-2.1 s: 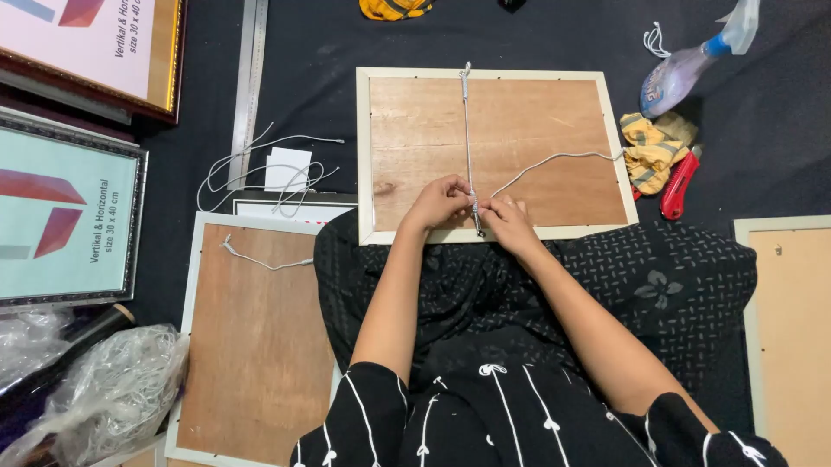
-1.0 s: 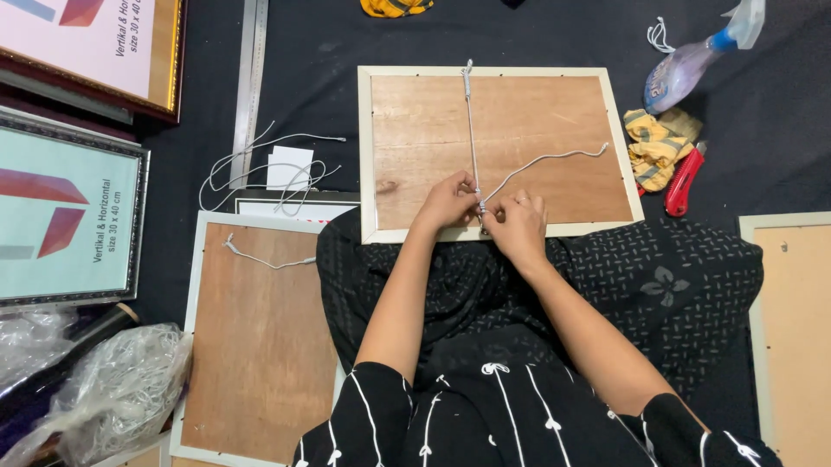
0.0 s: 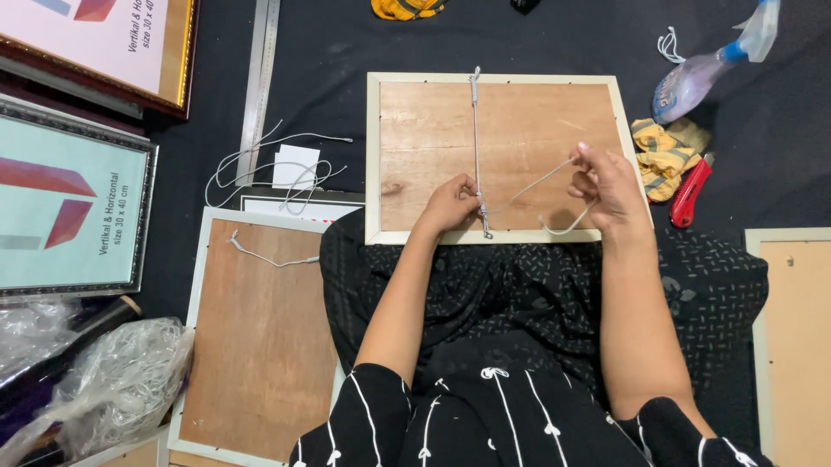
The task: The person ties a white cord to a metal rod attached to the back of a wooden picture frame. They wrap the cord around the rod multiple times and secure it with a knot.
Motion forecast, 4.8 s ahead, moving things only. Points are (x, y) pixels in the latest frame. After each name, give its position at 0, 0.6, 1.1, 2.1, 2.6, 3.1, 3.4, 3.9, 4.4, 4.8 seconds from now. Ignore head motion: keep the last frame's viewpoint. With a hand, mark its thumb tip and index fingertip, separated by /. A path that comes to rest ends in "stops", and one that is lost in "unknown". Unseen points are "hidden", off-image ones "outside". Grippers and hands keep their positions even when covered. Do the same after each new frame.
white cord: (517, 196) (486, 212) (487, 211) (487, 209) stops
left hand: (480, 206)/(480, 196) (482, 207)/(480, 197) (481, 206)/(481, 198) (483, 212)/(479, 197) (482, 213)/(481, 197) (482, 223)/(485, 196) (481, 220)/(488, 194) (487, 213)/(487, 192) stops
right hand: (579, 142)/(580, 163) (488, 222)/(491, 215) stops

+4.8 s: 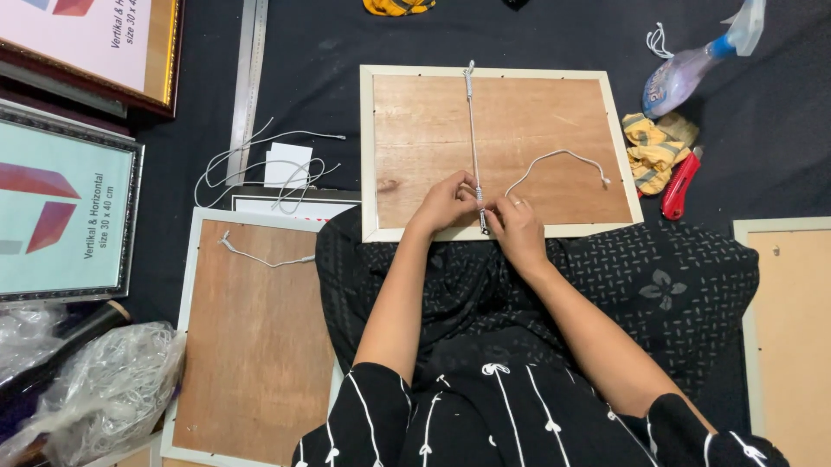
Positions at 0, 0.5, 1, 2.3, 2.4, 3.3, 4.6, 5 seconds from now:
right hand: (488, 214)/(492, 210) (487, 216)/(485, 212) (469, 225)/(480, 216) (523, 185)/(528, 192) (541, 177)/(545, 187) (482, 212)/(488, 210) stops

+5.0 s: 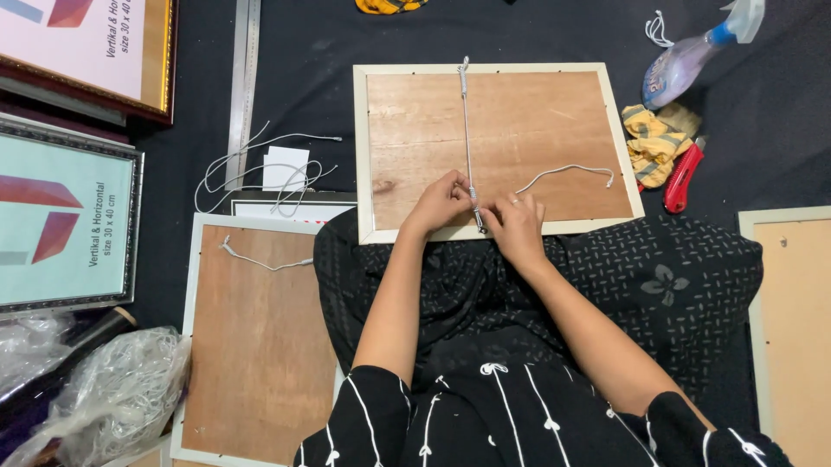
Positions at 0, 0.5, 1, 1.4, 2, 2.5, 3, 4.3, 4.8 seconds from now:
white cord: (479, 205) (481, 207) (480, 205) (477, 203) (502, 202) (505, 204) (478, 206) stops
right hand: (480, 213)/(491, 214) (469, 224)/(479, 220) (477, 221)/(487, 225) (477, 219)/(486, 222) (553, 167)/(551, 180) (579, 170)/(609, 143) (482, 218)/(488, 213) (483, 211)/(488, 206) (481, 213)/(483, 212)

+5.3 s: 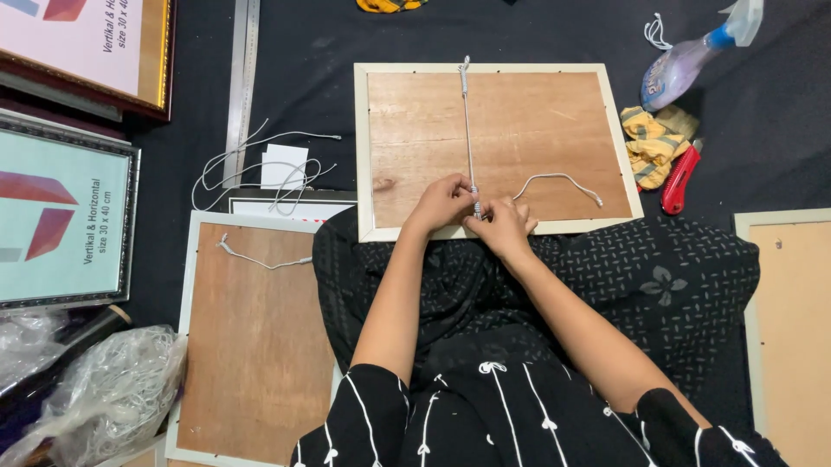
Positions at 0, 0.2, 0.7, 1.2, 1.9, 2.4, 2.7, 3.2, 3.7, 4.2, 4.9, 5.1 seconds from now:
white cord: (480, 204) (480, 203) (479, 203) (487, 194) (499, 205) (499, 201) (476, 195) (477, 204) stops
right hand: (466, 222)/(478, 219) (468, 219)/(481, 219) (482, 217)/(491, 220) (483, 209)/(480, 213) (537, 171)/(539, 190) (534, 173)/(551, 162) (479, 213)/(480, 206) (479, 212)/(488, 210) (477, 213)/(480, 212) (475, 217)/(473, 215) (468, 217)/(477, 217) (475, 215)/(476, 212)

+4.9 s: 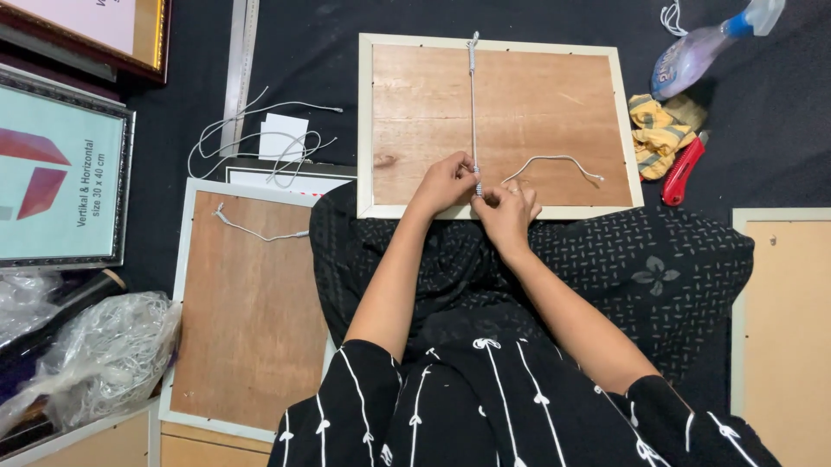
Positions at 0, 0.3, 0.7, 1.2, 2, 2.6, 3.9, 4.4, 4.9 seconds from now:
right hand: (472, 200)/(481, 199) (479, 198)/(480, 194) (482, 198)/(483, 195) (484, 198)/(485, 198) (467, 202)/(480, 203) (487, 202)/(495, 204) (499, 185)/(511, 178) (488, 203)/(493, 199) (486, 200)/(491, 195)

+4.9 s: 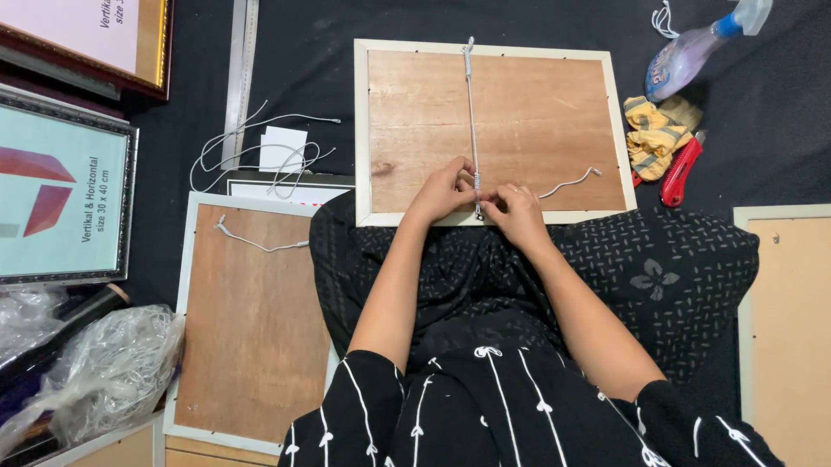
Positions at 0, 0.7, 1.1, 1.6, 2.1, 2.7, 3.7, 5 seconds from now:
right hand: (481, 205)/(486, 200) (482, 204)/(488, 202) (483, 205)/(479, 202) (471, 213)/(475, 206) (472, 210)/(479, 210) (474, 210)/(484, 211) (509, 191)/(509, 200) (480, 207)/(486, 201)

